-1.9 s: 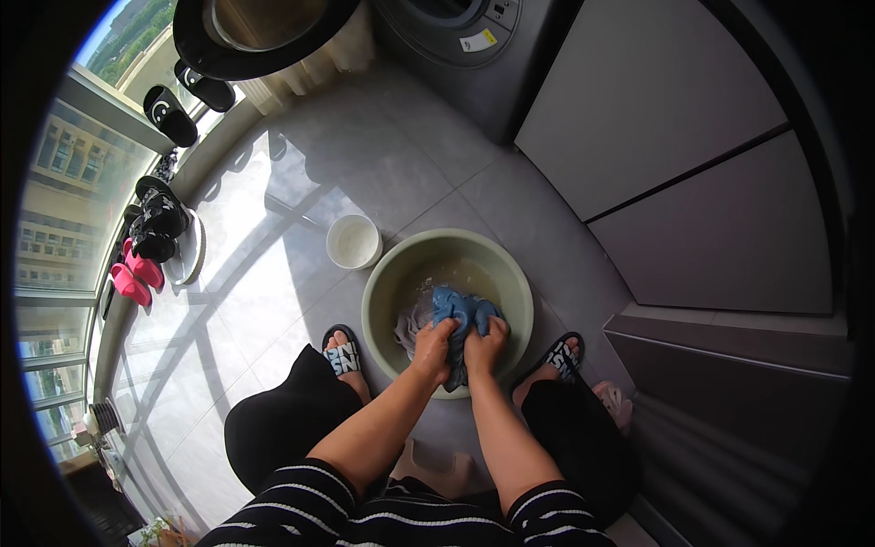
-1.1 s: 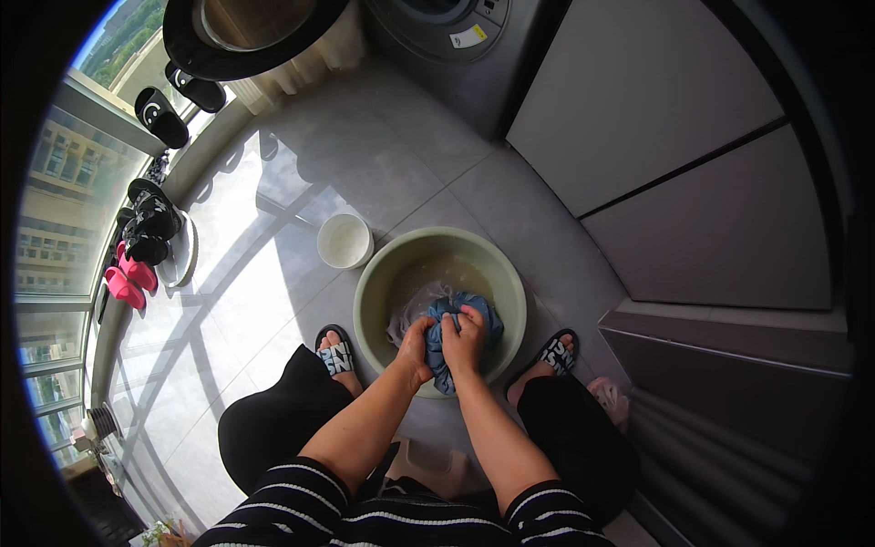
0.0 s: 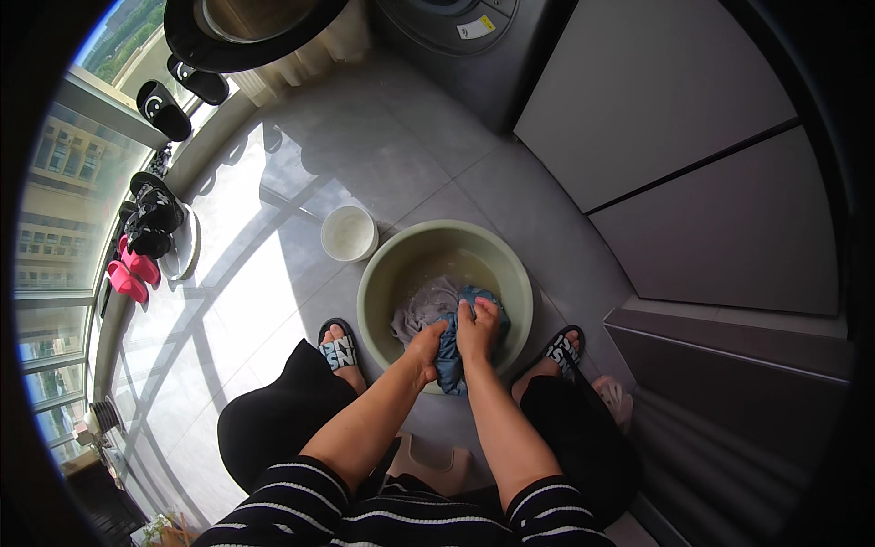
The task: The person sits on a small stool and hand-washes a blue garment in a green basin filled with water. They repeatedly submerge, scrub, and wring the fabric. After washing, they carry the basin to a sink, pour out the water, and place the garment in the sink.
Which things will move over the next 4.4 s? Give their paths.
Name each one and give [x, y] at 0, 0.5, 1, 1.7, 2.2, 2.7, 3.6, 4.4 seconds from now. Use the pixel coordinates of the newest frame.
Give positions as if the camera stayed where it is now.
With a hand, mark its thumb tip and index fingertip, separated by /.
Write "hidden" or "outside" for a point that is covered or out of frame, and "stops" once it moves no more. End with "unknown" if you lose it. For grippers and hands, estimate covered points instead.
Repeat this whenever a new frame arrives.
blue garment: [462, 335] [467, 324] [471, 320] [457, 319] [451, 364] [458, 345] [475, 352] [453, 369]
left hand: [449, 321]/[464, 329] [424, 307]/[435, 317] [437, 312]/[451, 320] [434, 275]/[453, 282] [469, 338]/[450, 265] [384, 299]/[425, 287] [456, 340]/[459, 327] [450, 312]/[461, 311]
right hand: [449, 305]/[452, 318] [406, 327]/[418, 334] [441, 302]/[447, 316] [511, 281]/[500, 292] [467, 338]/[465, 302] [527, 340]/[527, 311] [429, 333]/[432, 343] [472, 312]/[483, 337]

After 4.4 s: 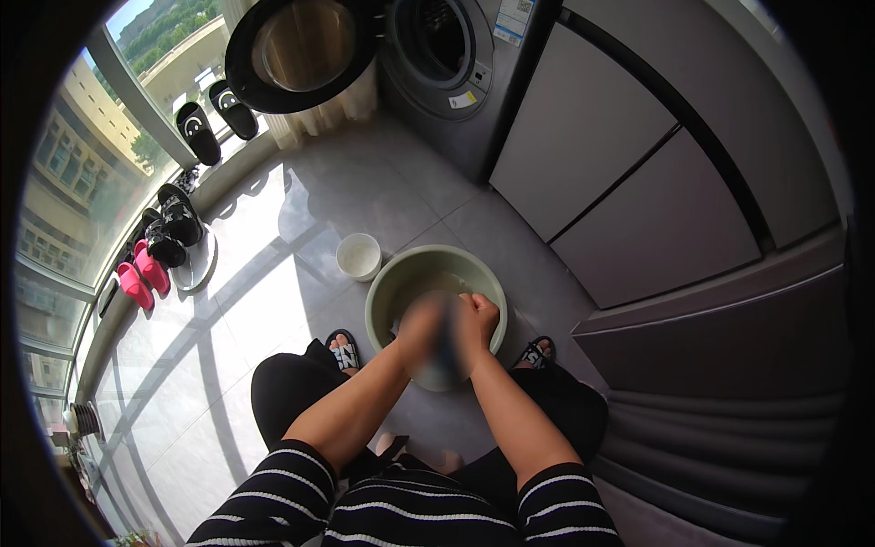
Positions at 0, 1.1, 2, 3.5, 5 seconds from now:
blue garment: [446, 345] [422, 293] [444, 307] [437, 335] [436, 337]
left hand: [443, 302]/[451, 303] [372, 245]/[400, 248] [425, 304]/[427, 303] [438, 303]/[444, 311] [436, 305]/[445, 311]
right hand: [459, 295]/[468, 313] [459, 326]/[457, 308] [425, 313]/[436, 325] [448, 299]/[449, 311] [447, 305]/[449, 312]

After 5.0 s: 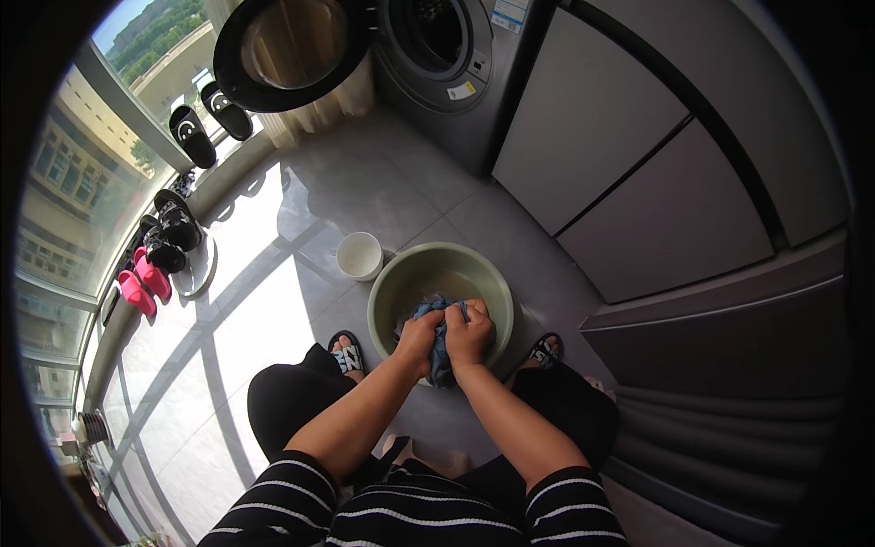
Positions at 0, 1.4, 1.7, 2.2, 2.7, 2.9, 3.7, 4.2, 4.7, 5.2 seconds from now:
blue garment: [439, 342] [454, 323] [467, 299] [454, 298] [456, 318] [452, 302] [464, 304] [468, 287] [457, 310] [457, 322]
left hand: [438, 308]/[448, 314] [441, 276]/[454, 283] [454, 322]/[446, 280] [432, 304]/[420, 293] [428, 301]/[419, 285] [423, 288]/[419, 275] [437, 297]/[438, 301] [364, 249]/[389, 246] [432, 285]/[460, 296] [422, 289]/[444, 301]
right hand: [450, 309]/[451, 316] [461, 309]/[457, 292] [493, 289]/[497, 272] [472, 322]/[475, 262] [475, 299]/[486, 298] [486, 294]/[487, 276] [495, 285]/[490, 272] [551, 261]/[536, 256] [451, 305]/[456, 308] [427, 323]/[435, 329]

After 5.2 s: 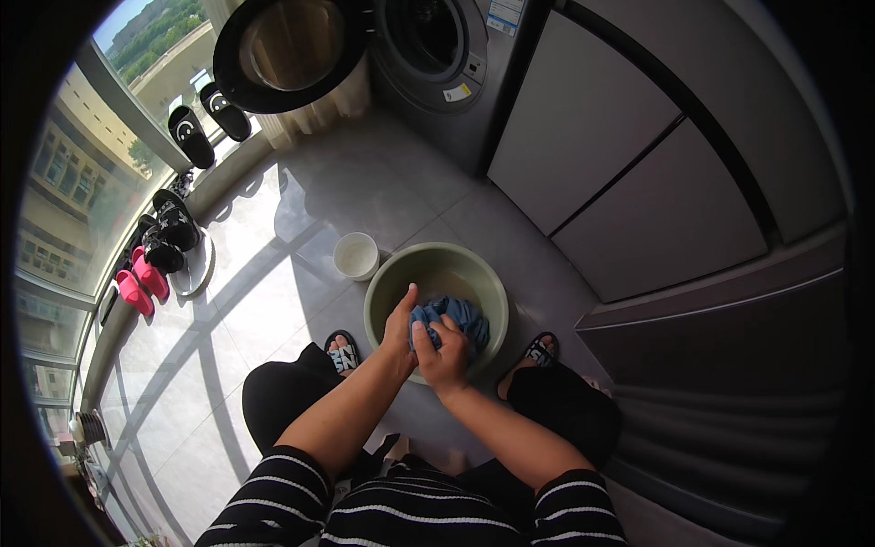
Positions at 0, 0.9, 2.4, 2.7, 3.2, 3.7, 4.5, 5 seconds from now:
blue garment: [453, 320] [435, 316] [447, 317] [452, 331] [442, 300] [432, 326] [429, 343] [436, 332]
left hand: [418, 288]/[440, 299] [373, 254]/[424, 258] [417, 315]/[435, 316] [433, 331]/[442, 340] [434, 290]/[434, 284] [402, 322]/[384, 318] [359, 263]/[354, 263] [425, 308]/[426, 305]
right hand: [423, 321]/[431, 327] [421, 322]/[438, 276] [419, 323]/[425, 318] [469, 287]/[468, 297] [450, 256]/[449, 256] [456, 310]/[473, 295] [451, 333]/[470, 321] [458, 318]/[464, 302]

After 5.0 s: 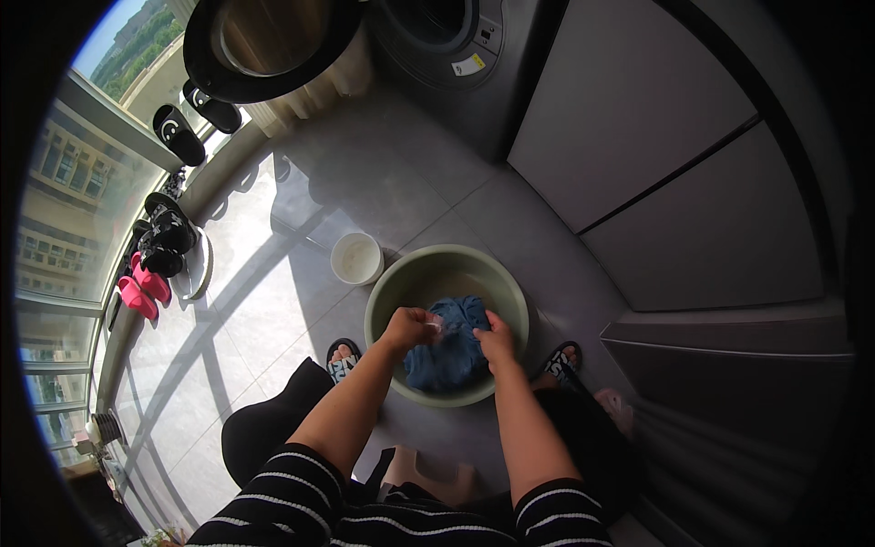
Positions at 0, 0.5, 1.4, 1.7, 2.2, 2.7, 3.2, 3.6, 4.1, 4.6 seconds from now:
blue garment: [448, 345] [445, 341] [452, 347] [445, 345] [447, 339] [445, 331] [460, 343] [471, 348] [459, 335] [458, 330]
left hand: [436, 323]/[437, 318] [417, 333]/[417, 332] [423, 334]/[415, 328] [426, 325]/[429, 318] [437, 303]/[446, 280] [429, 294]/[439, 288] [414, 293]/[441, 303] [433, 317]/[446, 327] [445, 331]/[456, 336] [444, 328]/[457, 337]
right hand: [473, 330]/[481, 310] [472, 333]/[480, 313] [439, 354]/[454, 332] [454, 314]/[460, 311] [464, 306]/[462, 298] [461, 303]/[457, 290] [429, 333]/[441, 335] [423, 353]/[432, 352] [440, 341]/[447, 346] [441, 341]/[447, 345]

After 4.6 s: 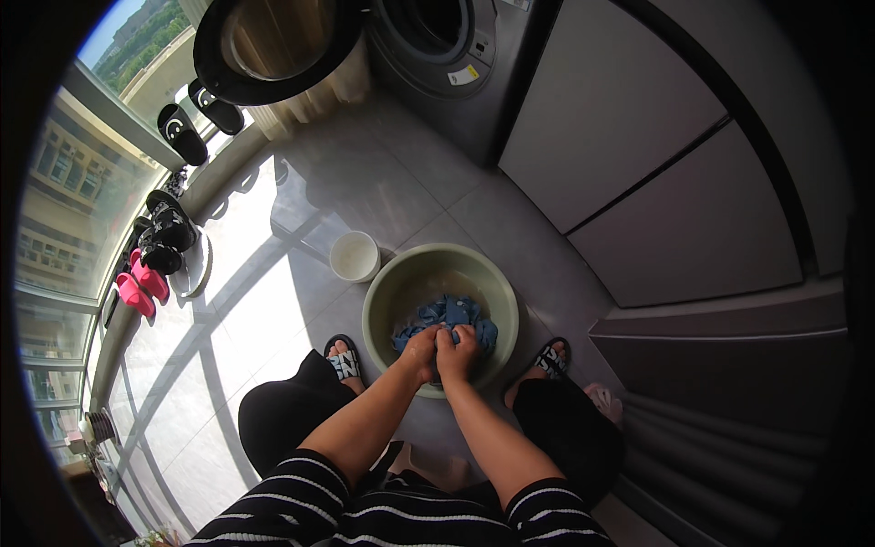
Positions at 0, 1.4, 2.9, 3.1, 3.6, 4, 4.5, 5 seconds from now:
blue garment: [448, 323] [438, 324] [447, 329] [448, 332] [444, 327] [448, 334] [451, 326] [447, 344]
left hand: [434, 322]/[447, 330] [415, 281]/[441, 287] [425, 334]/[439, 334] [442, 335]/[455, 337] [380, 288]/[418, 286] [437, 329]/[446, 333] [423, 313]/[440, 320] [459, 308]/[452, 310]
right hand: [432, 331]/[438, 335] [443, 362]/[451, 318] [420, 344]/[431, 340] [462, 328]/[466, 331] [482, 309]/[472, 302] [450, 323]/[456, 326] [418, 342]/[429, 338] [473, 329]/[488, 316]

